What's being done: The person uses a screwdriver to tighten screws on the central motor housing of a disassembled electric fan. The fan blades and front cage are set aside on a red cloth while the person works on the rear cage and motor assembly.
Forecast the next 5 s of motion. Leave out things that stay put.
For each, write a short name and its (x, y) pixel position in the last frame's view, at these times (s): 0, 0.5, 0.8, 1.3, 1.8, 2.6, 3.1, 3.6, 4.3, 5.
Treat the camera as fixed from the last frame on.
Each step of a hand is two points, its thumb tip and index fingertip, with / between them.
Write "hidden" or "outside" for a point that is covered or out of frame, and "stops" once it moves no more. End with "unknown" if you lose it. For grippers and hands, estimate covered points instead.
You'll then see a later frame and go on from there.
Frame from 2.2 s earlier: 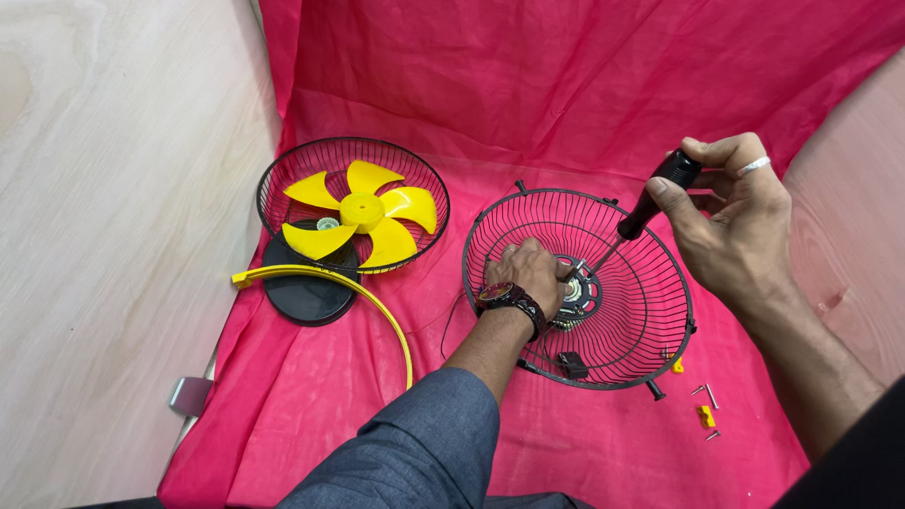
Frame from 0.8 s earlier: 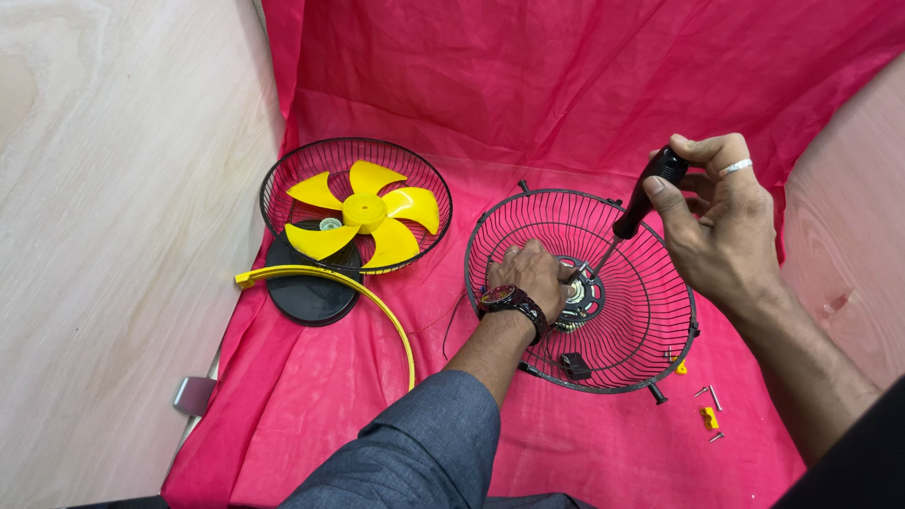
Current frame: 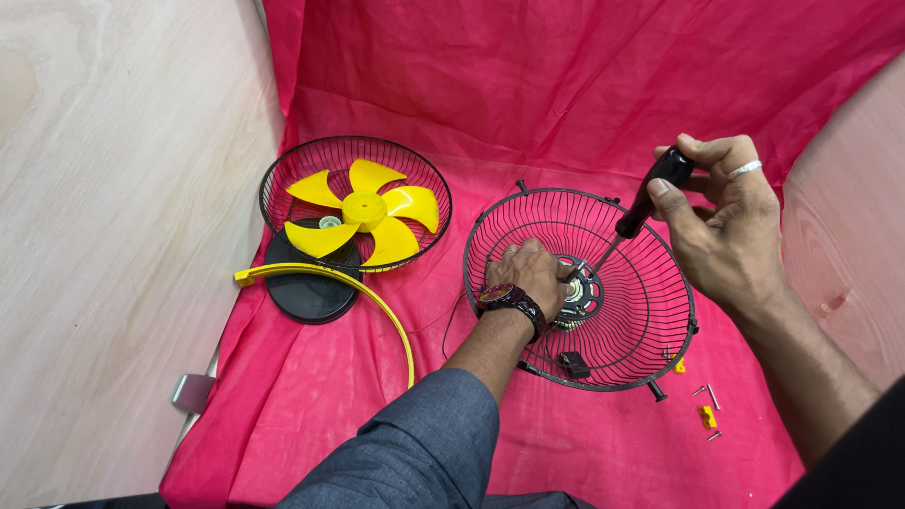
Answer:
right hand: (658, 189)/(685, 158) (646, 181)/(679, 151) (656, 186)/(687, 157) (668, 189)/(695, 162) (655, 186)/(683, 156) (647, 187)/(674, 159) (645, 188)/(673, 158) (644, 186)/(672, 154) (630, 176)/(663, 154) (636, 175)/(682, 152)

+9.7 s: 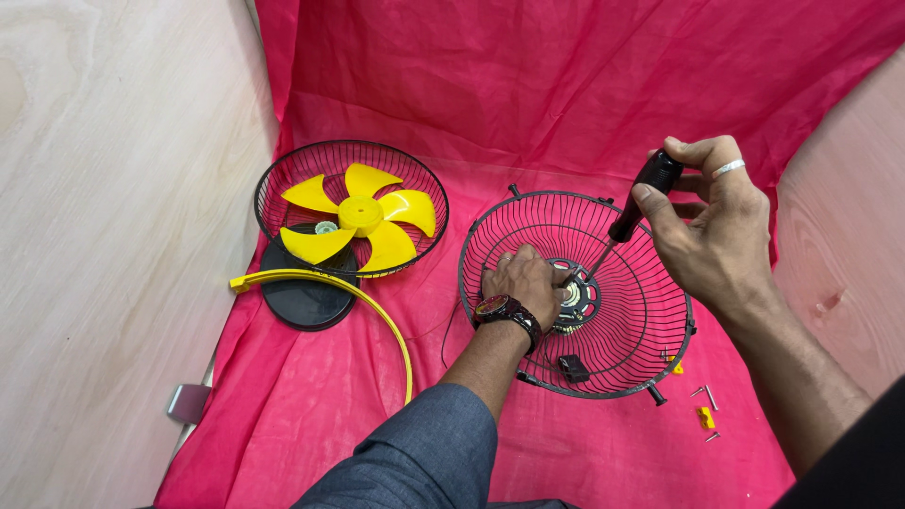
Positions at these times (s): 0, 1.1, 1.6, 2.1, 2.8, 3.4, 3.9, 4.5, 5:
right hand: (643, 189)/(672, 155) (651, 189)/(690, 164) (658, 191)/(694, 163) (659, 192)/(686, 167) (646, 189)/(681, 164) (640, 193)/(674, 150) (629, 192)/(674, 157) (640, 186)/(680, 157) (665, 197)/(698, 173)

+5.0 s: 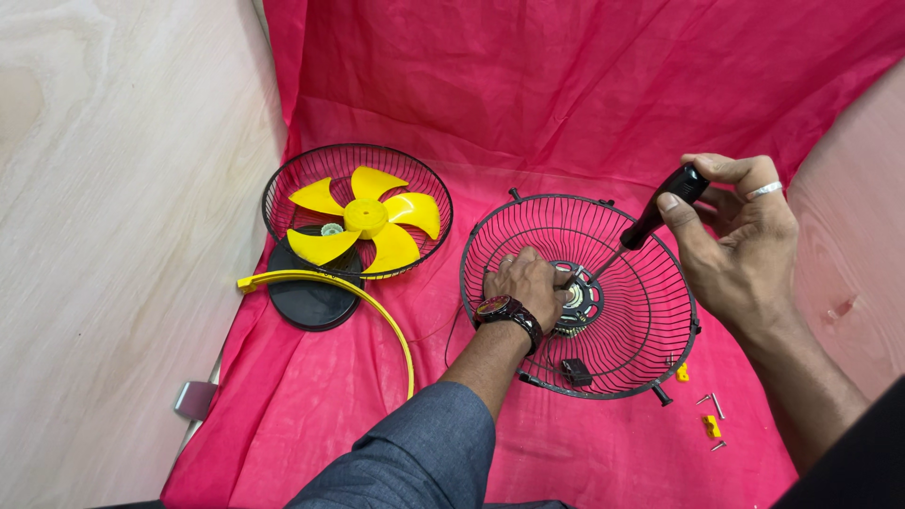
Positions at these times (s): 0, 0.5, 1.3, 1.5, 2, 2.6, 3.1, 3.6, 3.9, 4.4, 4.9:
right hand: (668, 199)/(702, 175) (665, 202)/(694, 175) (655, 201)/(689, 172) (638, 198)/(685, 172) (653, 194)/(701, 168) (657, 192)/(701, 171) (650, 194)/(693, 173) (642, 183)/(692, 168) (635, 190)/(684, 171) (631, 196)/(672, 171) (644, 197)/(676, 172)

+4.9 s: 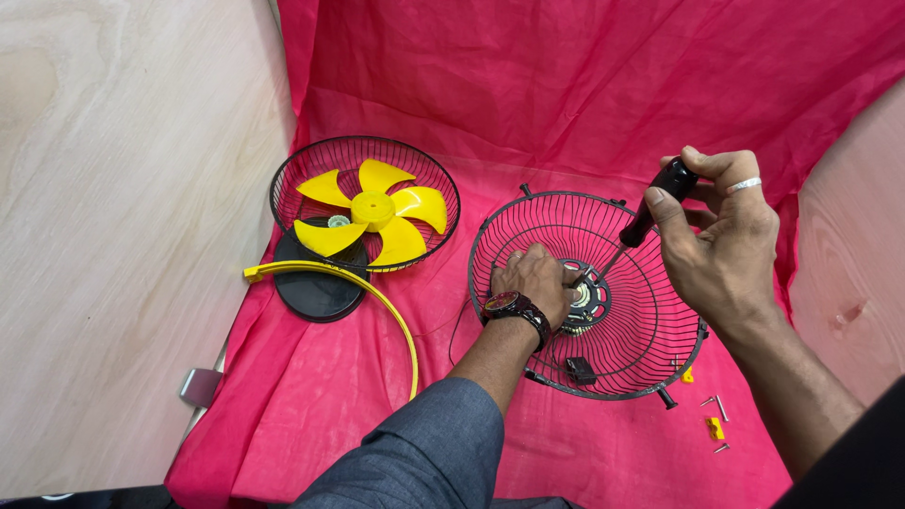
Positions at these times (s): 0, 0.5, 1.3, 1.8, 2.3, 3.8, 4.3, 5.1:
right hand: (656, 196)/(689, 171) (650, 189)/(689, 172) (647, 190)/(684, 158) (644, 186)/(682, 157) (662, 193)/(712, 173) (662, 184)/(689, 162) (662, 194)/(692, 169) (658, 188)/(690, 154)

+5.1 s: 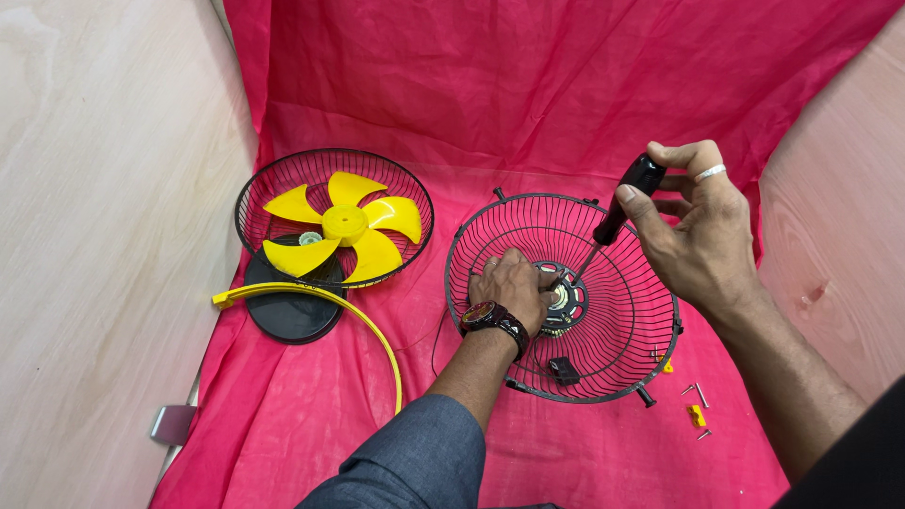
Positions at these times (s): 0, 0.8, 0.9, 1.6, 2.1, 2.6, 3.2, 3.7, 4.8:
black-handled screwdriver: (614, 219) (614, 221) (614, 219) (619, 223) (614, 225) (614, 223) (614, 222) (614, 217) (674, 206)
left hand: (557, 301)/(552, 277) (557, 299)/(550, 278) (556, 299)/(551, 278) (557, 300)/(552, 278) (558, 299)/(553, 278) (555, 299)/(552, 276) (556, 298)/(551, 275) (561, 305)/(550, 277) (549, 337)/(533, 273)
right hand: (624, 189)/(652, 153) (622, 191)/(657, 162) (622, 190)/(657, 157) (627, 192)/(660, 166) (617, 193)/(651, 167) (619, 187)/(655, 160) (621, 188)/(660, 161) (628, 188)/(658, 157) (709, 131)/(719, 96)

